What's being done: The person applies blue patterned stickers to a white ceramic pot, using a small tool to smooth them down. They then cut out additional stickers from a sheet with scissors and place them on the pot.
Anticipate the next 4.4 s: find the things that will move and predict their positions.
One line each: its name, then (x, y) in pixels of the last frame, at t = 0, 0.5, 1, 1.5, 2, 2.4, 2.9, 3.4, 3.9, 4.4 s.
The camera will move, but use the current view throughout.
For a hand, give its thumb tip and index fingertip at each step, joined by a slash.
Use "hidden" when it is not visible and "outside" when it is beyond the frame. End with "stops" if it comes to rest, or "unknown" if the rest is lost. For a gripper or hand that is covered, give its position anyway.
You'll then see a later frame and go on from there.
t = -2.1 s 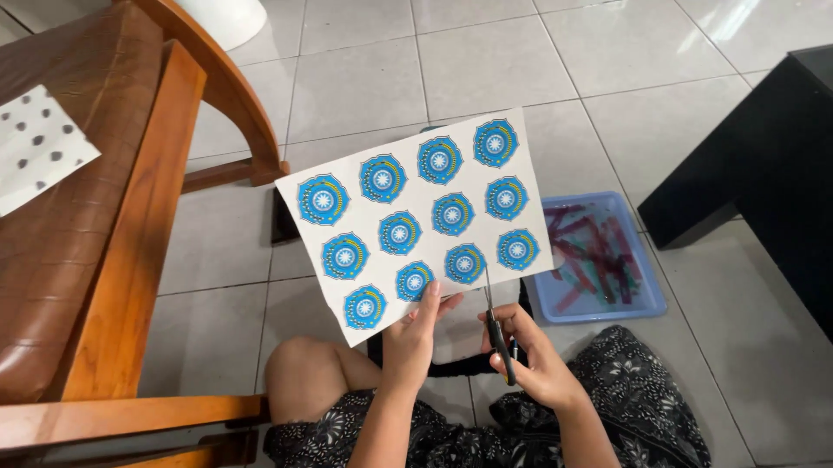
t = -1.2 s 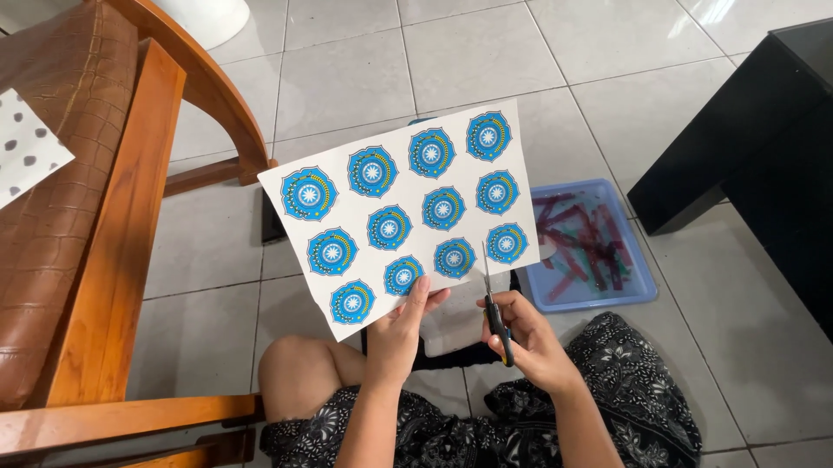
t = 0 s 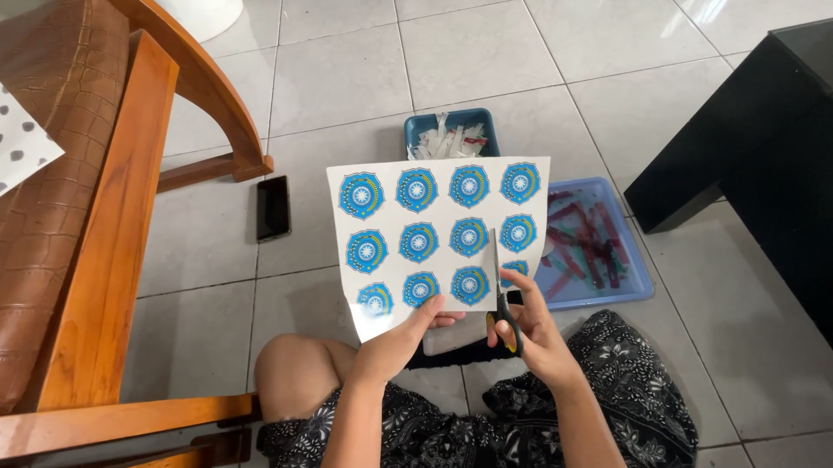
black and yellow scissors: (501, 299) (496, 297) (479, 297) (461, 301) (450, 293) (448, 295) (474, 295) (498, 301) (546, 288) (571, 281)
large sheet of blue stickers: (418, 242) (419, 256) (402, 280) (382, 304) (375, 306) (356, 292) (269, 290) stops
left hand: (440, 294)/(458, 296) (440, 309)/(447, 308) (429, 334)/(432, 320) (409, 362)/(419, 363) (405, 361)/(410, 345) (377, 348)/(369, 320) (281, 282)/(295, 300) (461, 281)/(455, 285) (482, 274)/(460, 246) (485, 289)/(429, 265)
right hand: (498, 325)/(497, 273) (495, 323)/(494, 282) (481, 319)/(465, 298) (460, 320)/(450, 307) (446, 308)/(442, 306) (447, 309)/(440, 302) (501, 305)/(466, 286) (529, 316)/(475, 290) (500, 308)/(512, 288) (539, 294)/(543, 282)

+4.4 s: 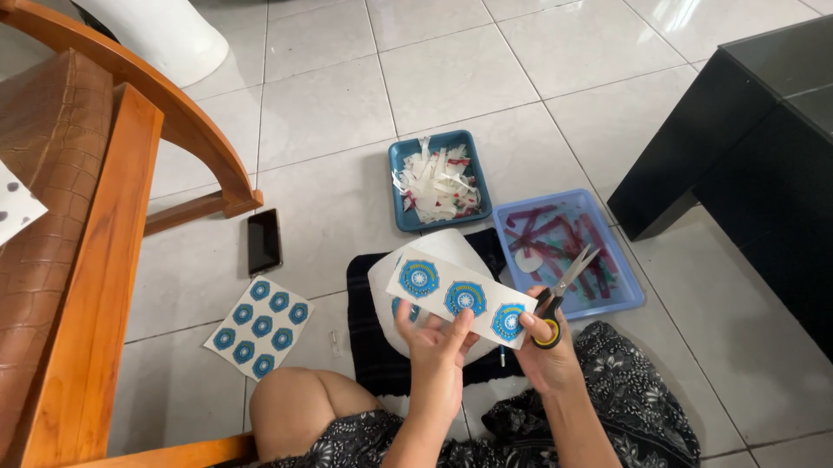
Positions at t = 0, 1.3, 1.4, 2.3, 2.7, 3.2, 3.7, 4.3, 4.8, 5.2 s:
black and yellow scissors: (553, 296) (467, 336) (469, 337) (463, 368) (464, 367) (468, 366) (461, 357) (479, 329) (480, 328) (488, 322)
narrow strip of blue stickers: (462, 300) (406, 301) (407, 301) (395, 365) (399, 370) (400, 376) (340, 310) (325, 335) stops
single blue patterned sticker: hidden (471, 272) (473, 272) (450, 317) (450, 317) (454, 320) (346, 248) (293, 264) (432, 253) (465, 276)
left hand: (467, 312)/(413, 291) (438, 300)/(435, 293) (438, 300)/(435, 291) (404, 333)/(413, 321) (406, 337)/(425, 319) (409, 339)/(438, 319) (325, 285)/(335, 258) (290, 280)/(282, 272) (429, 276)/(414, 258) (463, 300)/(430, 254)
right hand: (522, 312)/(527, 299) (456, 365)/(458, 352) (459, 367)/(456, 350) (464, 403)/(459, 389) (468, 404)/(463, 390) (470, 403)/(468, 389) (458, 386)/(455, 380) (476, 354)/(467, 348) (468, 356)/(456, 334) (479, 350)/(467, 332)

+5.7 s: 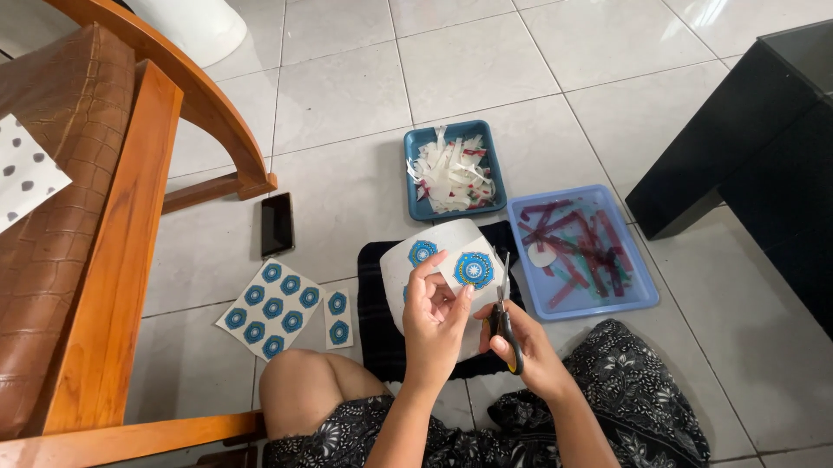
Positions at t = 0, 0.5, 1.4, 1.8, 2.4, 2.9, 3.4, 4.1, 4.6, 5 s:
black and yellow scissors: (501, 315) (501, 316) (489, 320) (470, 327) (478, 332) (490, 324) (483, 331) (493, 321) (499, 317) (481, 327)
single blue patterned sticker: (474, 269) (468, 266) (456, 275) (437, 283) (427, 278) (440, 298) (445, 303) (460, 285) (469, 277) (446, 289)
left hand: (469, 288)/(448, 255) (466, 285)/(442, 252) (443, 280)/(431, 249) (421, 281)/(440, 248) (419, 274)/(436, 261) (442, 288)/(452, 294) (452, 296)/(450, 309) (411, 292)/(438, 281) (414, 283)/(433, 292) (433, 279)/(459, 251)
right hand: (493, 338)/(477, 321) (492, 340)/(477, 325) (482, 347)/(474, 341) (458, 354)/(462, 352) (476, 362)/(460, 352) (489, 353)/(471, 340) (481, 361)/(471, 354) (488, 349)/(480, 345) (491, 341)/(483, 337) (473, 354)/(471, 347)

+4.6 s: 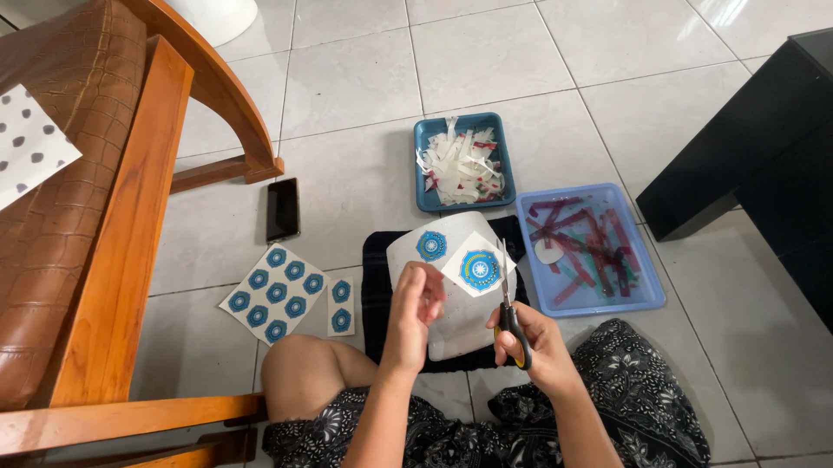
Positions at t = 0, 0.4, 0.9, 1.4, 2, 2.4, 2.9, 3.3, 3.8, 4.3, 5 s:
black and yellow scissors: (508, 311) (489, 320) (477, 326) (486, 326) (485, 329) (473, 327) (469, 329) (481, 327) stops
single blue patterned sticker: (479, 269) (456, 280) (439, 277) (450, 296) (445, 293) (438, 285) (433, 285) (427, 286) (451, 294) (441, 293) (442, 285)
left hand: (423, 273)/(442, 283) (444, 270)/(470, 243) (424, 265)/(467, 253) (461, 288)/(440, 316) (453, 285)/(419, 311) (412, 277)/(456, 254) (413, 271)/(456, 255) (422, 271)/(423, 307) (454, 282)/(445, 314) (429, 277)/(423, 316) (438, 286)/(454, 309)
right hand: (498, 334)/(489, 330) (480, 347)/(477, 340) (466, 355)/(470, 351) (487, 357)/(471, 349) (477, 359)/(482, 356) (463, 355)/(471, 355) (457, 355)/(468, 358) (474, 354)/(471, 348) (479, 354)/(470, 348) (472, 360)/(475, 358) (468, 347)/(472, 348)

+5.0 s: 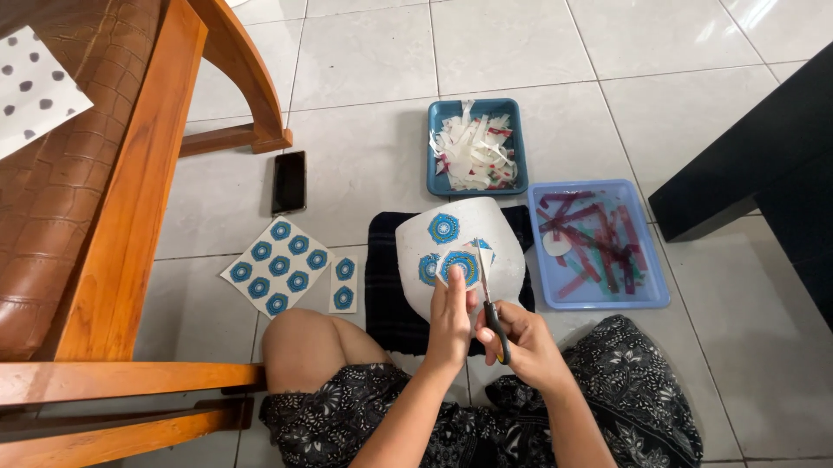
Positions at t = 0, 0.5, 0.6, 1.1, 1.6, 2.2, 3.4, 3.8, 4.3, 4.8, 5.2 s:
black and yellow scissors: (489, 309) (490, 310) (495, 313) (492, 316) (492, 315) (572, 270) (363, 253) (379, 249) stops
single blue patterned sticker: (457, 268) (457, 268) (460, 273) (453, 274) (455, 278) (467, 115) (307, 237) (317, 225) (316, 224) (327, 221) (330, 214)
small white paper scrap: hidden hidden hidden hidden hidden (472, 262) (472, 262) (472, 262) (477, 266) (482, 145) hidden
left hand: (454, 269)/(467, 294) (447, 254)/(484, 251) (453, 258)/(491, 264) (446, 256)/(479, 251) (441, 253)/(485, 268) (452, 98)/(480, 105) (307, 237)/(302, 237) (315, 228)/(319, 227) (315, 227)/(317, 225) (324, 225)/(326, 227) (327, 217)/(331, 216)
right hand: (477, 332)/(481, 333) (481, 336)/(478, 336) (487, 336)/(483, 337) (486, 346)/(488, 345) (482, 341)/(493, 348) (567, 284)/(546, 291) (357, 265)/(366, 250) (334, 253)/(333, 252) (474, 267)/(482, 265) (486, 148)/(495, 147) (467, 116)/(470, 112)

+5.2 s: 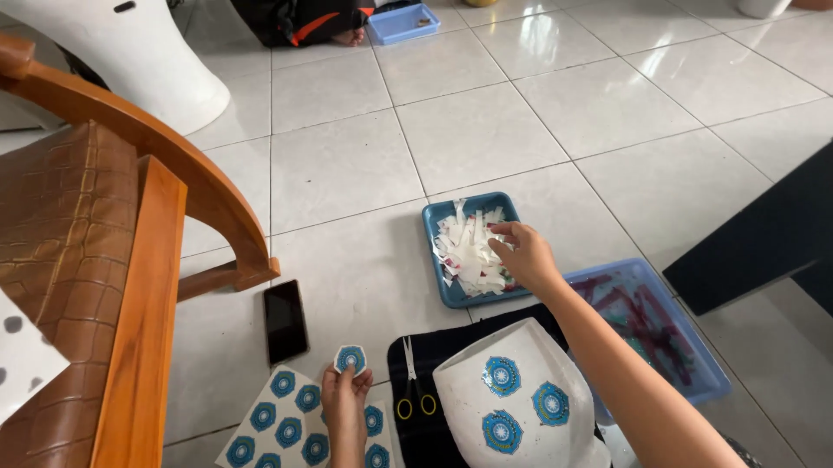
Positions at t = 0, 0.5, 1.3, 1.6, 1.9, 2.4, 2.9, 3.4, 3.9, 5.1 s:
single blue patterned sticker: (350, 360) outside (600, 366) (608, 369) (605, 368) (600, 367) (603, 369) (602, 366) (609, 369) (610, 370)
left hand: (348, 364)/(351, 361) outside (651, 431)/(629, 391) (659, 438)/(635, 381) (637, 446)/(622, 378) (632, 437)/(625, 375) (635, 439)/(621, 377) (639, 442)/(623, 371) (639, 435)/(628, 385) (632, 445)/(627, 389)
right hand: (493, 239)/(491, 232) outside/(625, 453) (613, 372)/(614, 364) (621, 373)/(617, 361) (621, 372)/(615, 360) (616, 362)/(613, 364) (621, 365)/(617, 371) (614, 366)/(619, 369) (627, 366)/(621, 369) (625, 368)/(619, 367)

